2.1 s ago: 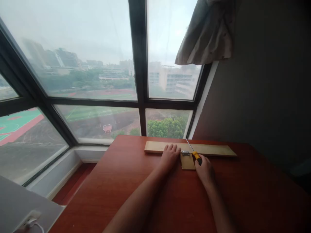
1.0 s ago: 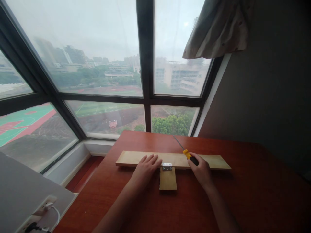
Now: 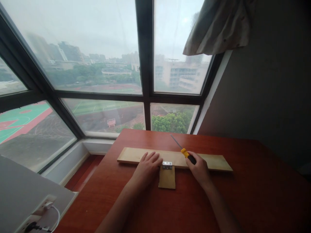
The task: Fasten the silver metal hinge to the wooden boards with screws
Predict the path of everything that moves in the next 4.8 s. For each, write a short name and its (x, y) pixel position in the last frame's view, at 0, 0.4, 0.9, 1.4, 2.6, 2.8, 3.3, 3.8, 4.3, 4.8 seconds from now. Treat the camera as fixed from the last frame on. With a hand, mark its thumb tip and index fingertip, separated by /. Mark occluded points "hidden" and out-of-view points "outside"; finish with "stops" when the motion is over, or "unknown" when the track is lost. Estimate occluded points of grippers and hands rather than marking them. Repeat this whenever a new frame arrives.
yellow and black screwdriver: (185, 152) (185, 152) (185, 152) (184, 153) (172, 143) (176, 147) (182, 150) (177, 151) stops
small wooden block with silver hinge: (167, 176) (167, 176) (168, 176) (169, 176) (169, 176) (170, 176) (174, 170) stops
left hand: (157, 166)/(163, 162) (160, 172)/(160, 176) (162, 174)/(160, 171) (162, 173)/(160, 166) (169, 175)/(166, 169) (169, 174)/(167, 169) (174, 168)/(171, 164) stops
right hand: (188, 159)/(186, 153) (188, 159)/(186, 153) (188, 159)/(186, 154) (188, 159)/(186, 154) (177, 143)/(177, 138) (180, 145)/(183, 135) (182, 145)/(186, 141) (178, 146)/(181, 143) (175, 145)/(181, 142) (179, 147)/(176, 133)

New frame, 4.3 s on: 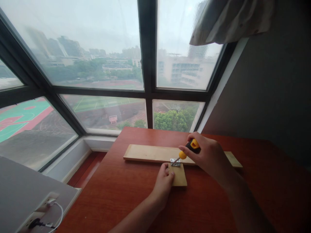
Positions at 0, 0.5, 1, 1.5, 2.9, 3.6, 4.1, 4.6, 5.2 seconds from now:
right hand: (182, 147)/(188, 143) (187, 150)/(183, 134) (188, 148)/(183, 134) (188, 148)/(185, 136) (185, 146)/(186, 137) (185, 152)/(181, 140) (187, 152)/(183, 140) (189, 153)/(183, 140) (186, 150)/(185, 139)

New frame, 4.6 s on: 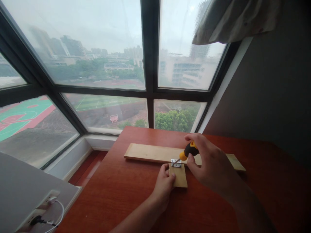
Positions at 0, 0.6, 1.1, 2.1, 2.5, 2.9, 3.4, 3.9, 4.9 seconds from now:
right hand: (191, 154)/(185, 140) (188, 151)/(187, 139) (185, 148)/(186, 136) (182, 147)/(181, 131) (183, 147)/(181, 132) (182, 147)/(182, 130) (185, 146)/(184, 129) (187, 148)/(183, 129) (183, 150)/(183, 130)

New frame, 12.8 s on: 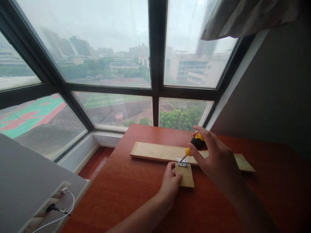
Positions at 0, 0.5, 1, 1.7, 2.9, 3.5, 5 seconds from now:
yellow and black screwdriver: (189, 151) (190, 152) (190, 152) (189, 152) (191, 151) (210, 156) (200, 168)
left hand: (185, 173)/(180, 166) (185, 173)/(180, 166) (185, 173)/(181, 165) (185, 174)/(181, 165) (185, 173)/(181, 165) (185, 174)/(181, 165) (185, 166)/(182, 166)
right hand: (193, 145)/(194, 128) (197, 147)/(195, 128) (196, 148)/(196, 125) (191, 147)/(196, 126) (195, 144)/(196, 128) (197, 145)/(195, 131) (178, 166)/(179, 164)

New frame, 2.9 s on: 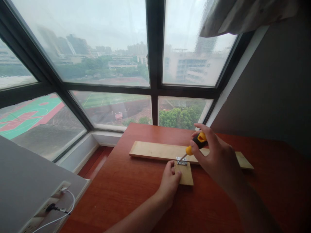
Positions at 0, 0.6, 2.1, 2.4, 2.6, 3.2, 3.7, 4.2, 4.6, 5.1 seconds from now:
yellow and black screwdriver: (190, 150) (209, 155) (199, 167) (201, 170) (201, 169) (207, 170) (229, 192) (231, 194) (230, 194) (222, 165)
silver screw: hidden hidden hidden (178, 162) (178, 162) (182, 160) (205, 180) stops
left hand: (184, 171)/(180, 164) (184, 172)/(180, 164) (184, 164)/(181, 164) (186, 171)/(181, 165) (186, 171)/(181, 165) stops
right hand: (194, 142)/(195, 126) (196, 144)/(194, 129) (177, 165)/(178, 162) (182, 161)/(181, 162) (182, 161)/(181, 162) (185, 159)/(185, 161) (210, 181)/(209, 184) (212, 183)/(210, 184) (212, 183)/(209, 183) (216, 151)/(213, 141)

